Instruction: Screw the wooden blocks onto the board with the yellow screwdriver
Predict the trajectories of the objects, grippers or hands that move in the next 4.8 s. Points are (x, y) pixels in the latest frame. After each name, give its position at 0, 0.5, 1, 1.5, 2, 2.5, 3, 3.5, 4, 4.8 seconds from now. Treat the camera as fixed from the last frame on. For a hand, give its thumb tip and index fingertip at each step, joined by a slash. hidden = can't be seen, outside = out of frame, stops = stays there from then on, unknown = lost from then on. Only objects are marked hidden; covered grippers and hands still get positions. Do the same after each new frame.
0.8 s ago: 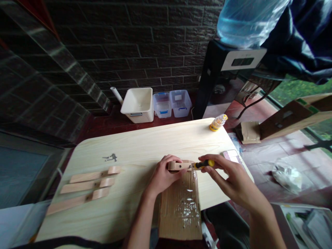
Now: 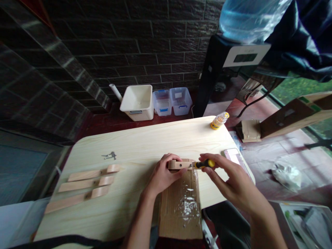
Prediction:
yellow and black screwdriver: (204, 164) (202, 164) (203, 162) (204, 166) (201, 170) (202, 162) (203, 164) (202, 164) (201, 163) (200, 165)
left hand: (184, 169)/(181, 163) (185, 167)/(180, 163) (183, 164)/(178, 157) (186, 168)/(178, 162) (180, 165)/(172, 161) (185, 166)/(179, 158) (185, 167)/(182, 162) stops
right hand: (206, 171)/(200, 159) (208, 169)/(198, 159) (209, 166)/(200, 157) (209, 172)/(200, 164) (207, 180)/(197, 169) (206, 168)/(199, 157) (205, 170)/(198, 159) (204, 170)/(198, 159) (210, 168)/(201, 159) (206, 170)/(198, 162)

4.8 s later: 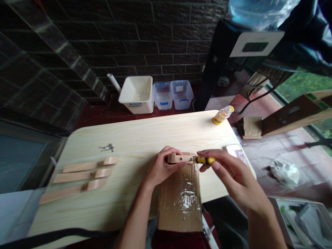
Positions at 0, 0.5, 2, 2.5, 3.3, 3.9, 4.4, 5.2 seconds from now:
right hand: (211, 165)/(202, 157) (211, 167)/(204, 163) (209, 169)/(203, 163) (210, 169)/(205, 161) (212, 166)/(207, 159) (214, 165)/(208, 161) (214, 163)/(210, 159) (212, 165)/(203, 162)

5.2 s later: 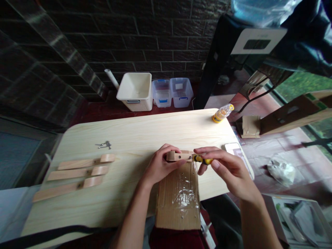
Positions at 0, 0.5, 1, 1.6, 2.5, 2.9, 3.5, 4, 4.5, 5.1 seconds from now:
right hand: (212, 164)/(203, 160) (210, 164)/(205, 160) (212, 165)/(208, 159) (212, 165)/(210, 159) (212, 165)/(207, 158) (209, 165)/(207, 157) (211, 165)/(208, 160) (211, 165)/(206, 161) (212, 166)/(207, 161) (213, 166)/(209, 161)

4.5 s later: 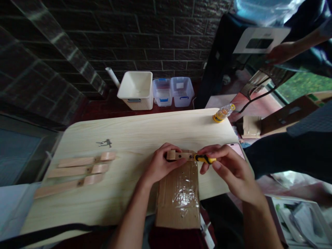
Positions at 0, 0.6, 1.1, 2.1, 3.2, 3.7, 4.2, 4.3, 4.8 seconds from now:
right hand: (213, 165)/(208, 160) (213, 165)/(210, 160) (212, 165)/(211, 159) (210, 165)/(210, 158) (209, 165)/(207, 160) (212, 163)/(206, 160) (211, 164)/(210, 156) (210, 164)/(209, 156) (206, 163)/(204, 155)

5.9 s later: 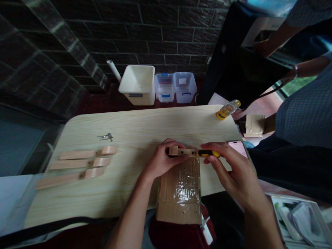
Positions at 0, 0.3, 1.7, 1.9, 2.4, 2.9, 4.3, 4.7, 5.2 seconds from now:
right hand: (209, 160)/(202, 150) (209, 158)/(203, 149) (216, 158)/(210, 151) (217, 157)/(209, 152) (217, 158)/(211, 153) (216, 160)/(212, 153) (215, 159)/(219, 152) (215, 160)/(210, 155) (213, 164)/(210, 156)

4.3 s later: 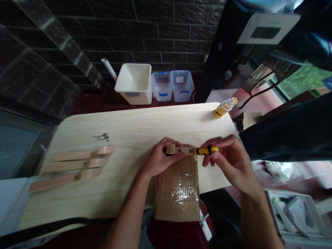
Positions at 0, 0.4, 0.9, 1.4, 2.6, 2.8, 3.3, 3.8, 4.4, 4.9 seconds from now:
yellow and black screwdriver: (205, 151) (202, 152) (203, 154) (201, 156) (202, 156) (203, 156) (203, 157) (202, 159) (203, 157) (205, 158)
right hand: (211, 156)/(216, 149) (212, 157)/(206, 152) (209, 161)/(206, 154) (210, 162)/(205, 157) (212, 162)/(212, 157) (211, 163)/(210, 158) (210, 164)/(211, 158) (210, 168)/(208, 161) (213, 164)/(207, 163) (213, 164)/(212, 159)

